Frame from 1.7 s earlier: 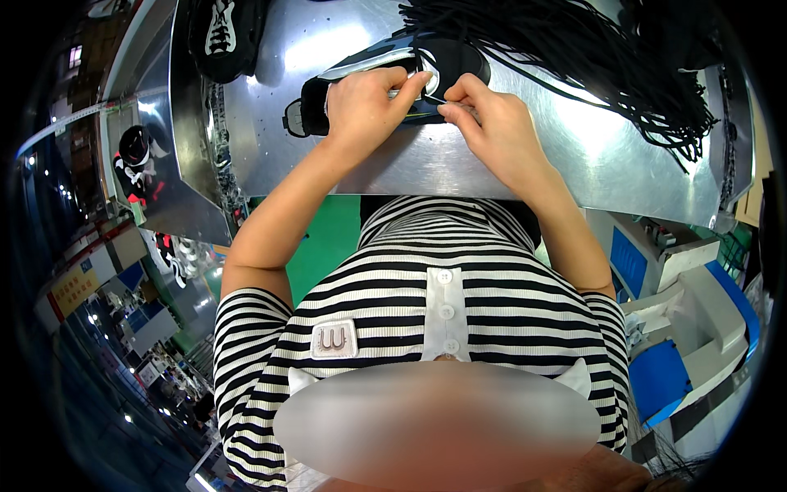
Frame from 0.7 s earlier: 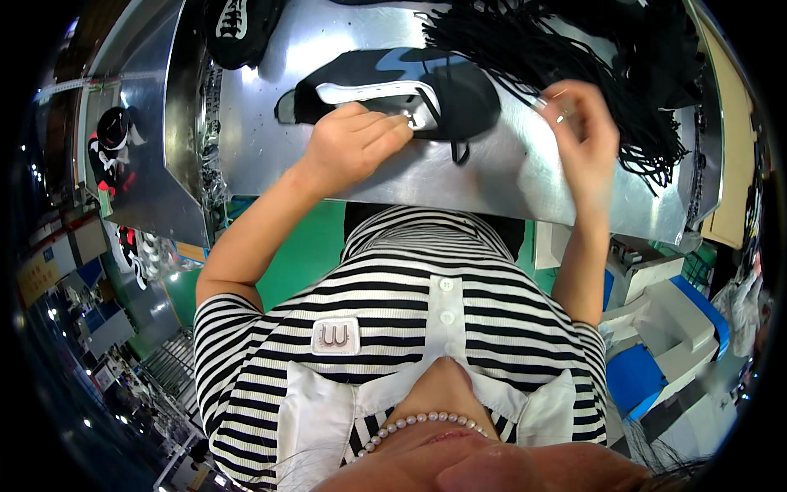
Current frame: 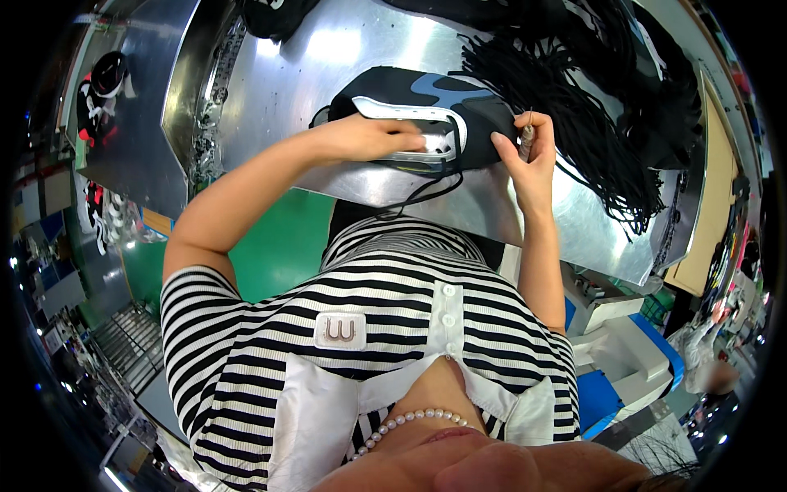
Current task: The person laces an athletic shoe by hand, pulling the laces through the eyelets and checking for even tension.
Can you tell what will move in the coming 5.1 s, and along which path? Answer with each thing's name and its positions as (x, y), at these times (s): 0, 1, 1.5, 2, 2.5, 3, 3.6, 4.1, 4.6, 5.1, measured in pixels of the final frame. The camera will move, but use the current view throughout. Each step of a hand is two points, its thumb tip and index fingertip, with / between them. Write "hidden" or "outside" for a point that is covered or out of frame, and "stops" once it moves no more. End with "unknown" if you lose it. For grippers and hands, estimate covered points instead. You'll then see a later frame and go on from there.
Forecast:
black athletic shoe upper: (418, 117) (443, 123) (452, 113) (461, 137) (430, 118) (427, 121) (437, 121) (433, 124) (431, 133) (442, 129)
black shoelace: (453, 166) (433, 129) (507, 132) (483, 160) (457, 159) (459, 163) (467, 213) (469, 175) (467, 187) (480, 182)
lacing awl with a wrapped handle: (526, 138) (533, 150) (541, 144) (510, 139) (484, 126) (483, 142) (482, 124) (481, 111) stops
left hand: (420, 145)/(411, 140) (376, 78)/(379, 75) (387, 150)/(390, 148) (480, 120)/(484, 108) (462, 104)/(445, 126) (444, 125)/(441, 125) (449, 157)/(438, 164) (446, 133)/(445, 128) (427, 145)/(428, 141) (449, 163)/(445, 162)
right hand: (492, 135)/(517, 124) (509, 140)/(523, 143) (520, 133)/(531, 135) (487, 131)/(483, 128) (459, 118)/(471, 105) (468, 140)/(473, 132) (460, 147)/(465, 142) (480, 115)/(479, 109) stops

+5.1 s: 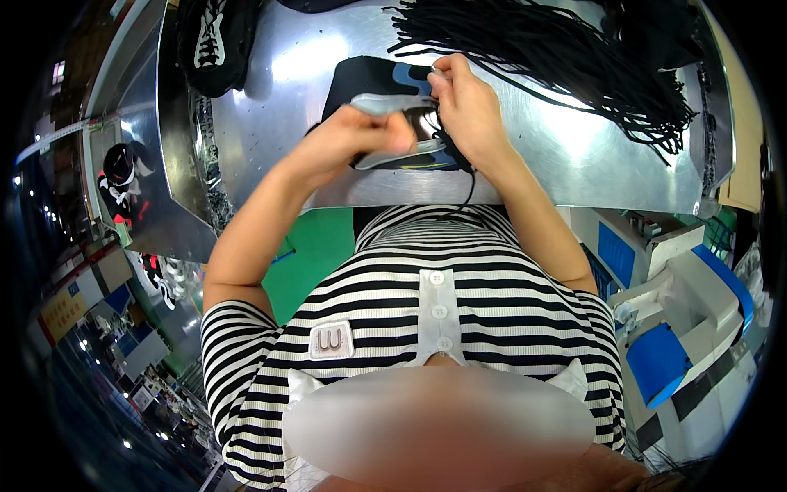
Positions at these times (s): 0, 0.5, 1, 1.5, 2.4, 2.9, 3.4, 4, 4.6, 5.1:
black athletic shoe upper: (393, 111) (398, 107) (391, 98) (414, 106) (445, 120) stops
black shoelace: (453, 150) (457, 145) (456, 169) (297, 128) (450, 112) hidden hidden (487, 85) (491, 97) (509, 119)
lacing awl with a wrapped handle: (437, 74) (450, 66) hidden hidden (525, 85) stops
wooden drawer: hidden hidden hidden hidden (623, 197) (619, 166) (613, 174) (614, 221) (615, 236) (615, 236)
left hand: (405, 145)/(406, 143) (394, 115)/(390, 98) (408, 97)/(404, 95) (200, 166)/(191, 175) (451, 103)/(463, 72) (482, 28)/(487, 24) (470, 31)/(475, 23) (486, 75)/(492, 72) (477, 67)/(492, 64) (493, 87)/(501, 82)
right hand: (434, 76)/(441, 70) (445, 69)/(449, 63) (425, 77)/(429, 66) (449, 65)/(458, 61) (524, 65)/(537, 44) (622, 145)/(634, 151) (613, 157)/(631, 162) (605, 212)/(629, 207) (606, 209)/(605, 201) (595, 231)/(594, 229)

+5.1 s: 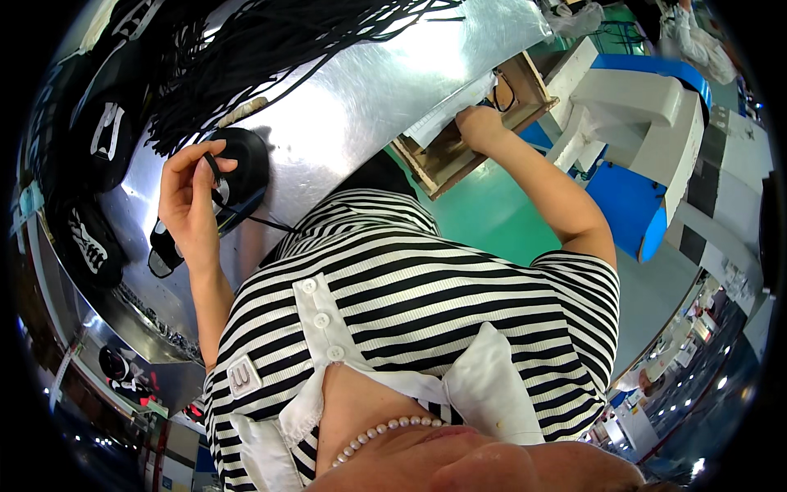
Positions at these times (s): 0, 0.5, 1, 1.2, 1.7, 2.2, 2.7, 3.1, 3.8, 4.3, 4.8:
black shoelace: (219, 178) (231, 163) (249, 187) (256, 190) (242, 199) (261, 209) (263, 211) (263, 208) (253, 222) (239, 208) (239, 208)
wooden drawer: (473, 125) (473, 125) (473, 125) (473, 125) (473, 125) (473, 125) (473, 125) (473, 125) (473, 125) (473, 125) (458, 131)
red thread snips: (460, 121) (467, 124) (474, 127) (469, 138) (278, 123) (268, 153) (247, 132) (241, 133) (406, 127) (453, 139) (438, 132)
left hand: (203, 160)/(207, 148) (215, 158)/(215, 144) (217, 160)/(218, 145) (218, 153)/(219, 134) (195, 160)/(204, 158) (210, 147)/(214, 144) (218, 147)/(224, 137) (221, 142)/(228, 135) (208, 222)/(218, 207) (240, 75)/(229, 76) (216, 326)/(213, 321)
right hand: (468, 131)/(468, 129) (461, 130)/(461, 126) (483, 136)/(491, 130) (488, 151)/(501, 139) (291, 137)/(268, 119) (270, 167)/(257, 143) (255, 140)/(245, 126) (248, 136)/(243, 136) (417, 138)/(406, 125) (458, 135)/(461, 119) (468, 107)/(468, 100)

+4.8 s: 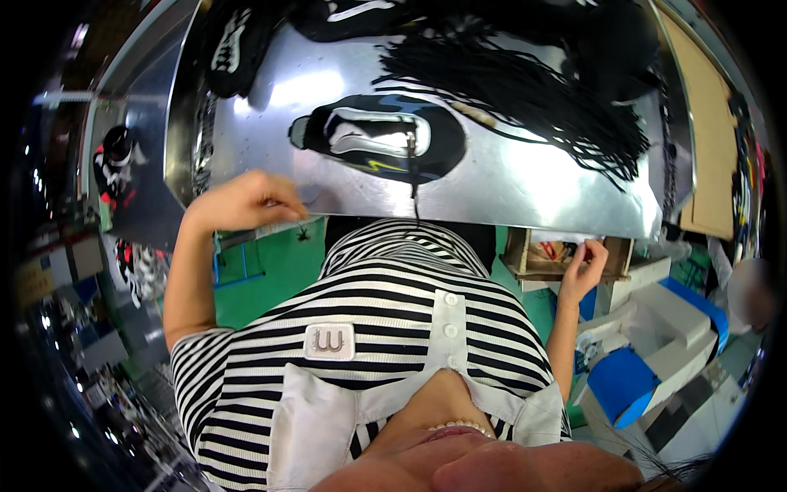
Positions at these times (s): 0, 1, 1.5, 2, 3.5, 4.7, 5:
black athletic shoe upper: (381, 138) (381, 138) (386, 130) (384, 133) (397, 129) (369, 141) (364, 138)
black shoelace: (412, 166) (412, 166) (417, 149) (415, 141) (424, 148) (404, 152) (409, 167)
lacing awl with a wrapped handle: (475, 114) (517, 110) (440, 156) (444, 115) (436, 151) (411, 117) (397, 119)
wooden drawer: (568, 256) (550, 214) stops
left hand: (290, 217)/(290, 212) (239, 266)/(231, 268) (372, 153)/(382, 122) (388, 149)/(390, 131) (407, 168)/(412, 152) (370, 141)/(364, 117) (385, 146)/(377, 120)
right hand: (580, 246)/(584, 242) (538, 107)/(524, 94) (419, 162)/(432, 164) (422, 121)/(420, 119) (415, 157)/(425, 149) (392, 124)/(390, 120) (386, 131)/(387, 129)

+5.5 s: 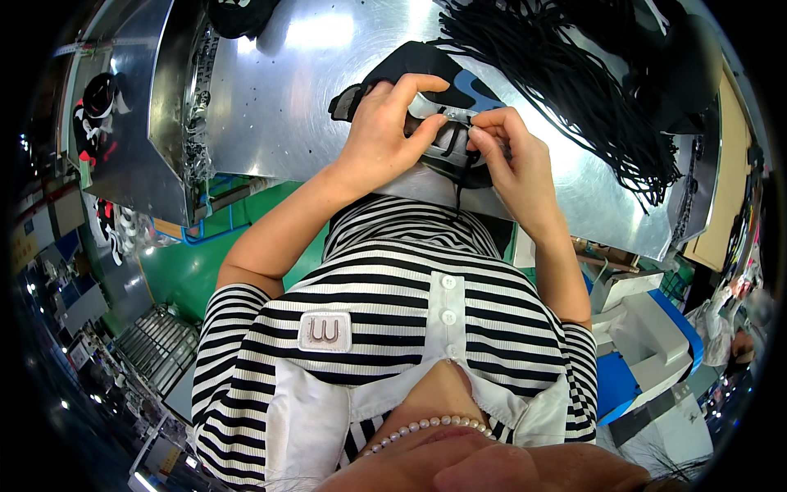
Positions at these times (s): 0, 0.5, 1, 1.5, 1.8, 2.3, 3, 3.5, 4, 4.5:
black athletic shoe upper: (424, 111) (442, 110) (445, 102) (446, 94) (447, 84) (456, 87) (443, 94) (447, 92) (453, 92) (450, 101)
black shoelace: (457, 150) (457, 150) (474, 131) (478, 111) (477, 104) (475, 114) (481, 94) (480, 108) (480, 107) (475, 135)
lacing awl with a wrapped handle: (482, 130) (456, 117) (503, 99) (509, 87) (554, 106) (477, 183) (515, 113) (504, 139) (488, 144) (578, 175)
left hand: (438, 124)/(441, 90) (438, 134)/(454, 101) (439, 104)/(445, 70) (417, 102)/(421, 71) (450, 107)/(454, 85) (458, 98)/(458, 81) (467, 132)/(459, 104) (465, 126)/(449, 106) (466, 132)/(454, 118) (451, 139)/(452, 131)
right hand: (473, 133)/(478, 126) (454, 123)/(470, 110) (503, 107)/(504, 99) (504, 91)/(509, 83) (529, 92)/(528, 88) (450, 186)/(453, 187) (489, 96)/(491, 86) (496, 142)/(507, 126) (484, 146)/(492, 146) (556, 166)/(565, 153)

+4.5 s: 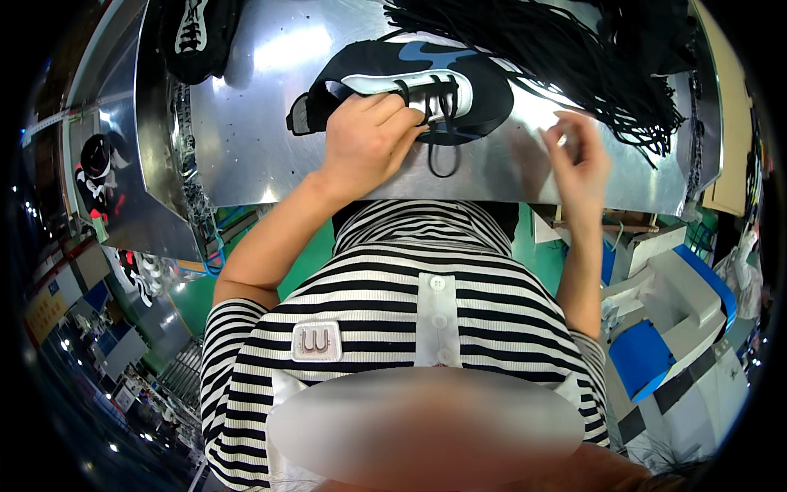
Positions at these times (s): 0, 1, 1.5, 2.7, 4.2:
black athletic shoe upper: (408, 92) (421, 105) (400, 105) (394, 104) (394, 99)
black shoelace: (443, 121) (454, 98) (424, 102) (429, 124) (409, 91)
lacing awl with a wrapped handle: (566, 139) (532, 57) (493, 89) hidden (432, 98)
left hand: (420, 130)/(417, 123) (425, 132)/(432, 105) (398, 80)/(396, 67) (412, 110)/(412, 82) (383, 77)/(393, 69)
right hand: (540, 134)/(548, 118) (496, 60)/(494, 40) (466, 101)/(460, 90) (440, 109)/(446, 99) (426, 102)/(415, 84)

